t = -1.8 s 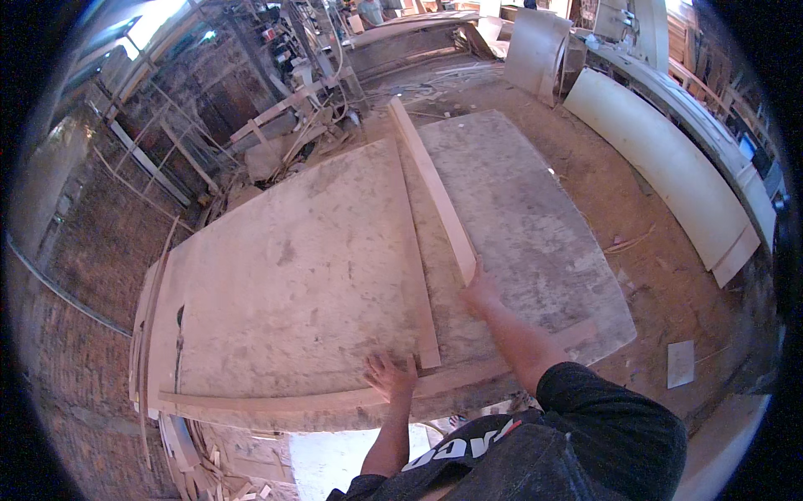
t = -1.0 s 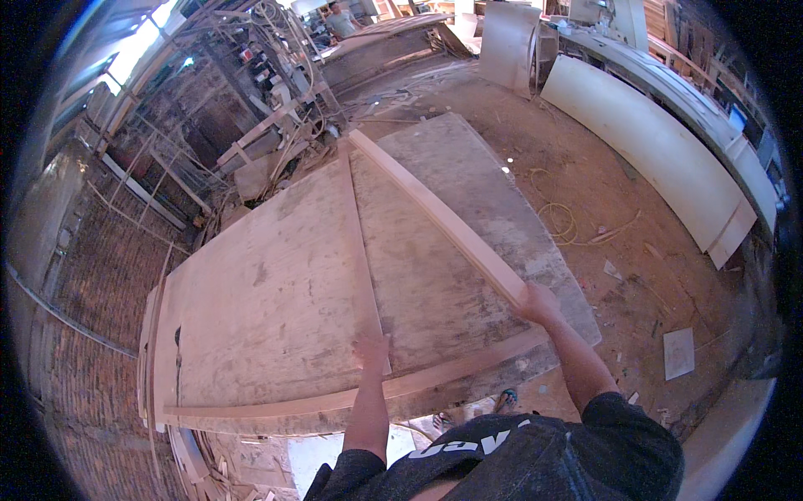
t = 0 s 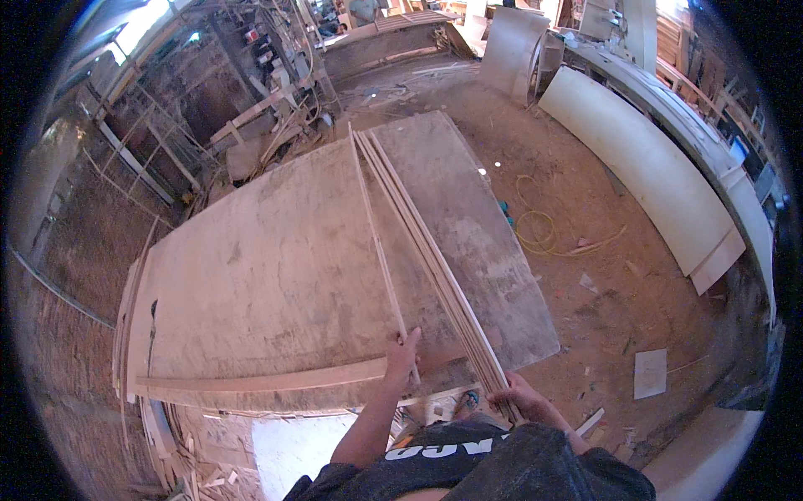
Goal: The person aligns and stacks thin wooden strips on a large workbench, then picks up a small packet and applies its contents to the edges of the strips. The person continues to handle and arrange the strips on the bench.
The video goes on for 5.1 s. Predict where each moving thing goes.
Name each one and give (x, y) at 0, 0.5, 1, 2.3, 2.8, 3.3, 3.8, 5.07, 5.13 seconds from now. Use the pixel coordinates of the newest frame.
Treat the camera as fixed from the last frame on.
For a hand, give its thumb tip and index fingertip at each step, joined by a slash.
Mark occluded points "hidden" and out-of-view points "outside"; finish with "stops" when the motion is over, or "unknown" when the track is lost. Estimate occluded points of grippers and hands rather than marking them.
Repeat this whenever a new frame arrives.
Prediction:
bundle of thin wooden strips: (429, 250) (406, 245) (389, 261) (481, 238) (487, 240) (483, 235) stops
left hand: (417, 329)/(408, 333) (436, 327)/(437, 331) (437, 356)/(446, 359) (527, 347)/(527, 349) (527, 326)/(529, 331) (519, 325)/(522, 332) (520, 322)/(524, 328) (516, 329)/(521, 336) (515, 328)/(521, 336)
right hand: (488, 399)/(487, 381) (449, 377)/(446, 359) (427, 400)/(431, 384) (521, 389)/(521, 372) (533, 407)/(538, 350) (528, 400)/(530, 350) (523, 406)/(524, 347) (530, 395)/(527, 351) (530, 394)/(526, 349)

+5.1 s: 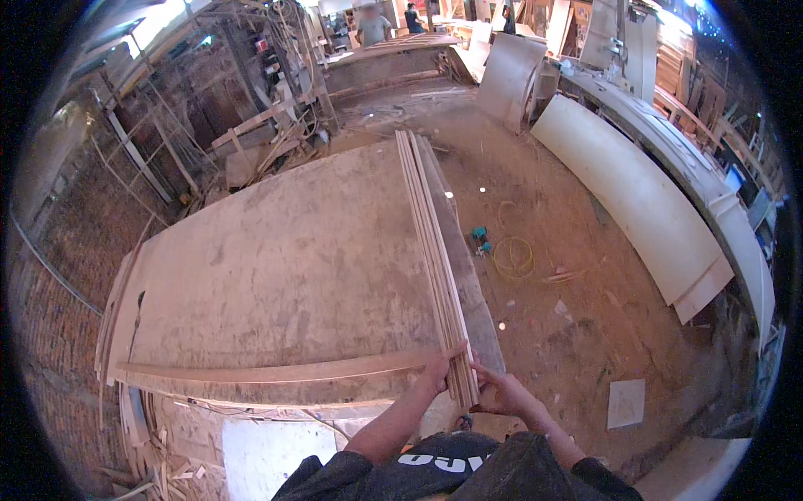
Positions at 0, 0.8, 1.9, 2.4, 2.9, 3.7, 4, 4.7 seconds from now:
bundle of thin wooden strips: (434, 250) (437, 247) (443, 247) (448, 291) (451, 288) (444, 265) (445, 250) (443, 249)

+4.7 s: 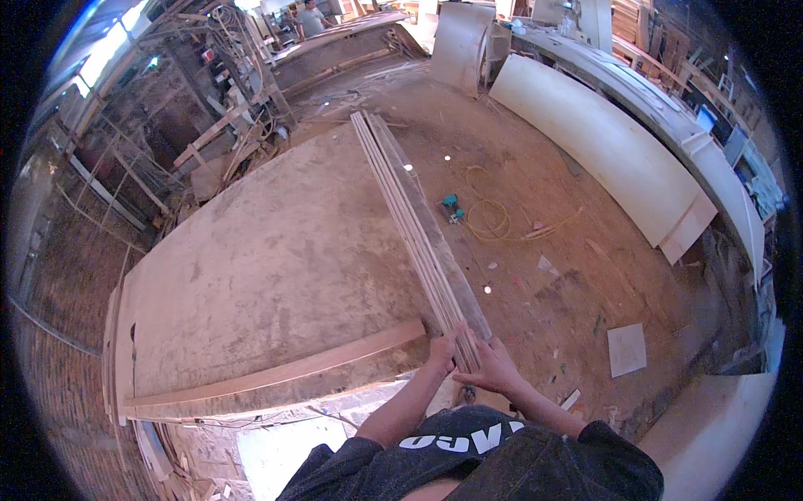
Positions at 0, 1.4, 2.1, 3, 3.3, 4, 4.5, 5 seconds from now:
left hand: (461, 322)/(467, 329) (399, 411)/(396, 418) outside outside outside outside unknown
right hand: (461, 378)/(474, 335) (469, 367)/(494, 331) (300, 438)/(287, 424) outside outside unknown

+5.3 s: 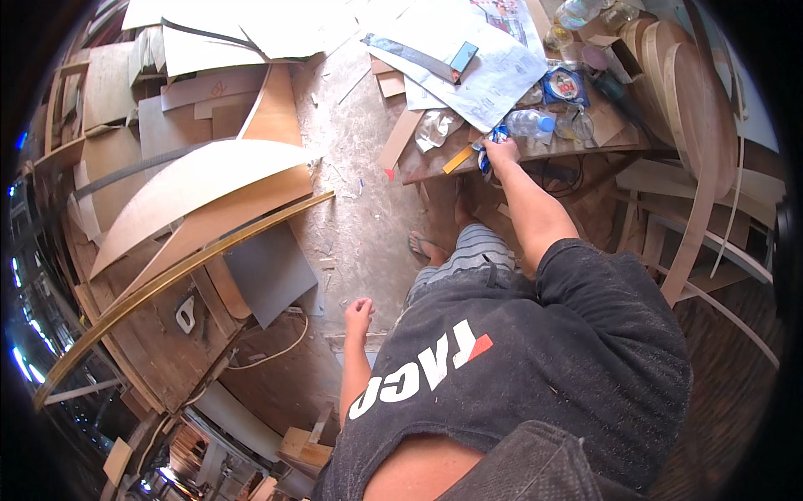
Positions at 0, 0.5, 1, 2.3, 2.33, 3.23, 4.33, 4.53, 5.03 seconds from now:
blue and white glue packet: (489, 148) (468, 176) (335, 273) (310, 438) (311, 441) (333, 470) (312, 481) (312, 485) (298, 481)
left hand: (371, 301)/(370, 300) (378, 286)/(378, 285) (333, 265)/(349, 247) (306, 421)/(298, 407) (307, 423)/(299, 410) (331, 447)/(334, 444) (318, 466)/(318, 463) (317, 471)/(318, 469) (302, 470)/(306, 466)
right hand: (482, 140)/(498, 142) (474, 173)/(468, 163) (359, 247)/(344, 221) (314, 396)/(317, 393) (314, 402)/(317, 399) (323, 425)/(322, 422) (315, 467)/(316, 465) (315, 471)/(317, 469) (303, 469)/(305, 467)

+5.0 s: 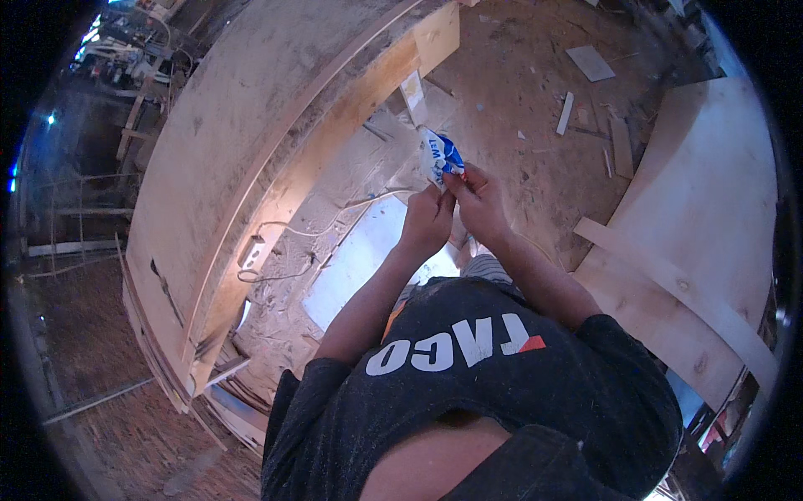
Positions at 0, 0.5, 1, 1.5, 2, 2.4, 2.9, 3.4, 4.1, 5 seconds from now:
blue and white glue packet: (442, 159) (485, 97) (513, 87) (505, 87) (486, 78) (458, 72) (512, 46) (544, 28) (540, 4) outside
left hand: (453, 186)/(446, 194) (478, 130)/(484, 141) (500, 109)/(503, 123) (496, 118)/(497, 136) (489, 82)/(508, 81) (466, 65)/(471, 79) (516, 52)/(520, 51) (538, 40)/(539, 46) (531, 9)/(533, 15) outside
right hand: (446, 174)/(439, 172) (488, 118)/(478, 122) (501, 111)/(495, 108) (501, 95)/(485, 100) (495, 89)/(485, 99) (491, 98)/(482, 104) (511, 51)/(510, 54) (550, 21)/(543, 21) (532, 12)/(526, 11) outside

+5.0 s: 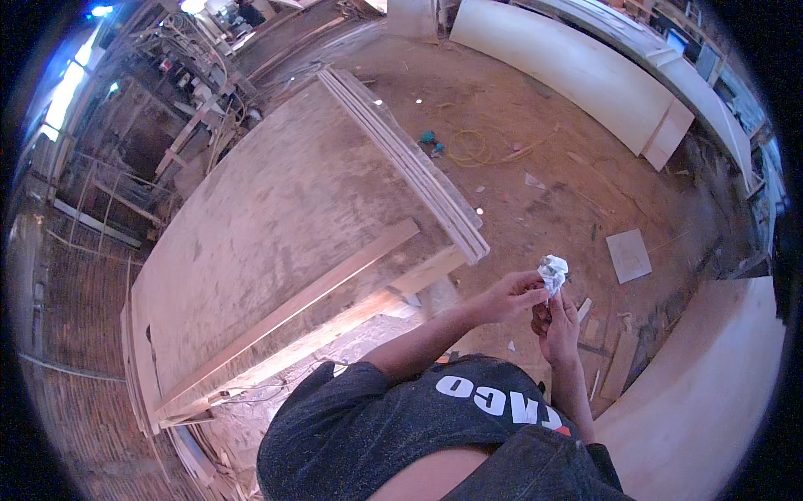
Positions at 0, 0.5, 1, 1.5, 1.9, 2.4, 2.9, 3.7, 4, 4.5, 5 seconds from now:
bundle of thin wooden strips: (401, 155) (401, 155) (401, 155) (401, 155) (401, 155) (401, 155) (401, 155) (409, 167) stops
blue and white glue packet: (552, 278) (544, 273) (541, 263) (561, 284) (563, 287) (525, 300) (495, 299) (491, 292) (489, 293) (485, 296) (481, 295)
left hand: (544, 294)/(555, 286) (543, 282)/(555, 284) (540, 265)/(540, 283) (554, 291)/(547, 309) (554, 300)/(556, 315) (448, 241)/(441, 229) (449, 259)/(478, 212) (456, 257)/(476, 220) (457, 257)/(472, 224) stops
right hand: (556, 289)/(544, 289) (544, 287)/(536, 280) (556, 291)/(560, 276) (559, 291)/(556, 286) (561, 285)/(555, 276) (528, 284)/(524, 278) (505, 276)/(498, 276) (501, 267)/(494, 267) (498, 266)/(493, 266) (494, 269)/(489, 268) (492, 267)/(485, 265)

